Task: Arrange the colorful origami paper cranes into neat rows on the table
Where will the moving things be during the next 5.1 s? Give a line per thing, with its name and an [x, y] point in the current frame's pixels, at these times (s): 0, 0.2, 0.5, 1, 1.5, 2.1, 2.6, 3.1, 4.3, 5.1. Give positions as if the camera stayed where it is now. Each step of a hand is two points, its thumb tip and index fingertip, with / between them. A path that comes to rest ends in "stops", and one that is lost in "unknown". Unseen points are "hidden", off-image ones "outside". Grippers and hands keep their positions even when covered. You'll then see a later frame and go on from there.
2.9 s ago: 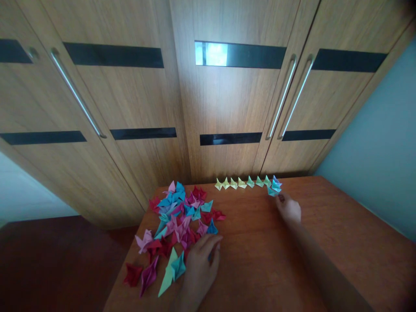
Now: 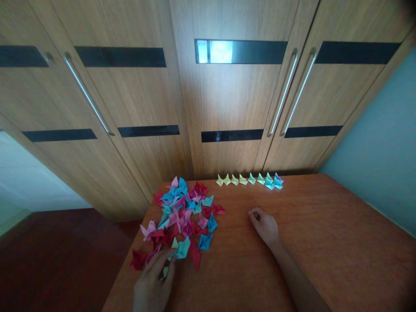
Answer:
light blue paper crane: [183, 249] [195, 242] [219, 230] [231, 234] [255, 202] [260, 186] stops
light blue paper crane: [198, 208] [198, 208] [198, 208] [198, 208] [198, 208] [198, 208] [198, 208] hidden [216, 211] [236, 215]
left hand: [174, 260]/[176, 252] [187, 249]/[186, 245] [210, 233]/[214, 230] [221, 236]/[230, 236] [220, 237]/[228, 232] [222, 243]/[232, 238] [222, 244]/[233, 240] [197, 216]/[201, 212] [207, 214]/[211, 211] [215, 228]/[223, 221]
right hand: [251, 213]/[251, 217] [251, 212]/[251, 217] [246, 220]/[245, 223] [235, 234]/[233, 232] [260, 207]/[260, 209] [262, 191]/[265, 192] [262, 190]/[265, 192] [255, 206]/[256, 211] [251, 207]/[251, 210] [241, 218]/[240, 220]

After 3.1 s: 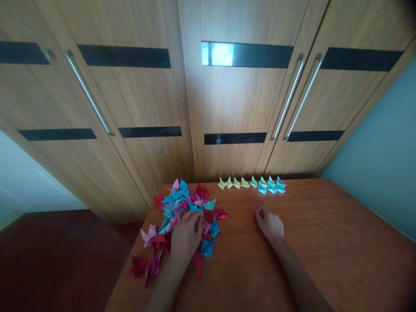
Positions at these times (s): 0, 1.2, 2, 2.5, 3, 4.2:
light blue paper crane: hidden [220, 216] [239, 219] [255, 192] [254, 191] [253, 189]
left hand: [200, 221]/[204, 216] [211, 219]/[215, 216] [219, 233]/[227, 226] [228, 246]/[237, 242] [227, 246]/[237, 244] [225, 243]/[235, 240]
right hand: [258, 211]/[259, 215] [255, 212]/[255, 215] [245, 224]/[244, 225] [259, 198]/[260, 200] [256, 194]/[258, 196] [253, 201]/[255, 203]

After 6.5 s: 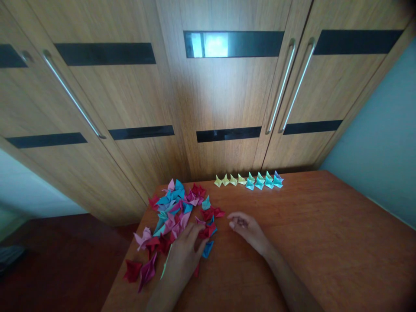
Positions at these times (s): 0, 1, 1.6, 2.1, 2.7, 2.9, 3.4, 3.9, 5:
red paper crane: [207, 232] [231, 238] [240, 216] [241, 186] stops
red paper crane: [218, 213] [218, 213] [218, 213] [218, 213] [218, 213] [218, 213] [218, 213] [219, 212] [236, 212]
left hand: [203, 238]/[207, 230] [225, 246]/[232, 246] [239, 222]/[242, 221] [243, 193]/[243, 195] [246, 191]/[244, 187] [247, 191]/[244, 187] [222, 193]/[224, 190] [219, 217]/[219, 214] [228, 217]/[233, 213]
right hand: [231, 223]/[228, 220] [232, 225]/[232, 229] [248, 207]/[244, 208] [251, 209]/[247, 209] [250, 209]/[247, 210] [250, 209]/[247, 210] [250, 210]/[247, 211] [249, 211]/[247, 212] [244, 211]/[240, 211]

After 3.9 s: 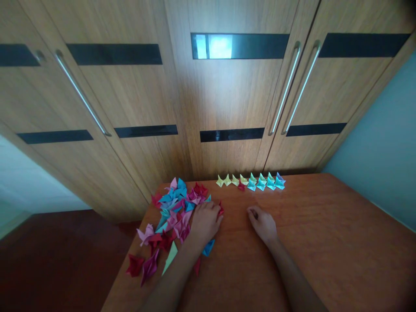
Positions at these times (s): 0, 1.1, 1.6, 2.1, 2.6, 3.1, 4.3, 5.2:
red paper crane: [220, 211] [238, 211] [243, 216] [236, 188] [235, 186] [235, 187] stops
left hand: [220, 216]/[220, 213] [229, 216]/[234, 212] [238, 222]/[242, 221] [237, 194]/[240, 195] [238, 193]/[236, 189] [234, 190]/[235, 190] [200, 237]/[205, 233] [205, 213]/[207, 215]
right hand: [250, 211]/[248, 212] [245, 210]/[241, 210] [248, 209]/[243, 210] [246, 212]/[241, 211] [246, 212]/[240, 212] [246, 213]/[240, 212] [218, 226]/[211, 227] [226, 217]/[221, 218]

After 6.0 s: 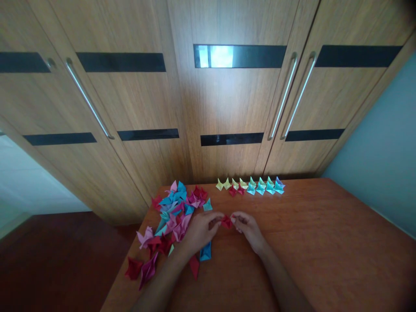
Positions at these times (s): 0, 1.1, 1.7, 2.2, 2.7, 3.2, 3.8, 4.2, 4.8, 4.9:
red paper crane: [226, 222] [225, 191] stops
red paper crane: [134, 270] [134, 270] [134, 270] [134, 270] [135, 269] [136, 269] [165, 250] [215, 226] [223, 221] [225, 222]
left hand: [220, 222]/[227, 220] [228, 198]/[226, 194] [226, 196]/[225, 194] [203, 222]/[207, 219] [138, 250]/[142, 242] [133, 272]/[138, 267] [154, 255]/[163, 245] [209, 222]/[216, 219] [215, 223]/[220, 222] [217, 225]/[224, 222]
right hand: [232, 218]/[231, 221] [239, 212]/[236, 213] [239, 212]/[236, 214] [238, 215]/[235, 215] [237, 217]/[234, 218] [237, 218]/[233, 218] [236, 218]/[233, 218] [229, 225]/[225, 217] [228, 221]/[224, 219] [230, 219]/[225, 218]

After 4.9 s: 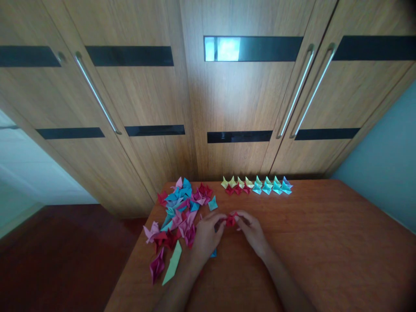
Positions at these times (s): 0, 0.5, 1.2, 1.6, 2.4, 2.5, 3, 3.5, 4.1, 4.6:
red paper crane: [231, 220] [235, 209] [223, 190] stops
left hand: [223, 223]/[230, 220] [232, 215]/[234, 214] [224, 193]/[222, 194] [225, 193]/[221, 191] [223, 206]/[223, 203] [222, 213]/[223, 211] [206, 208]/[210, 205] [195, 196]/[197, 196] [190, 238]/[191, 231] [183, 244]/[189, 240]
right hand: [237, 217]/[231, 216] [248, 210]/[244, 206] [247, 213]/[243, 207] [247, 213]/[243, 208] [247, 213]/[242, 208] [247, 213]/[242, 208] [247, 215]/[242, 210] stops

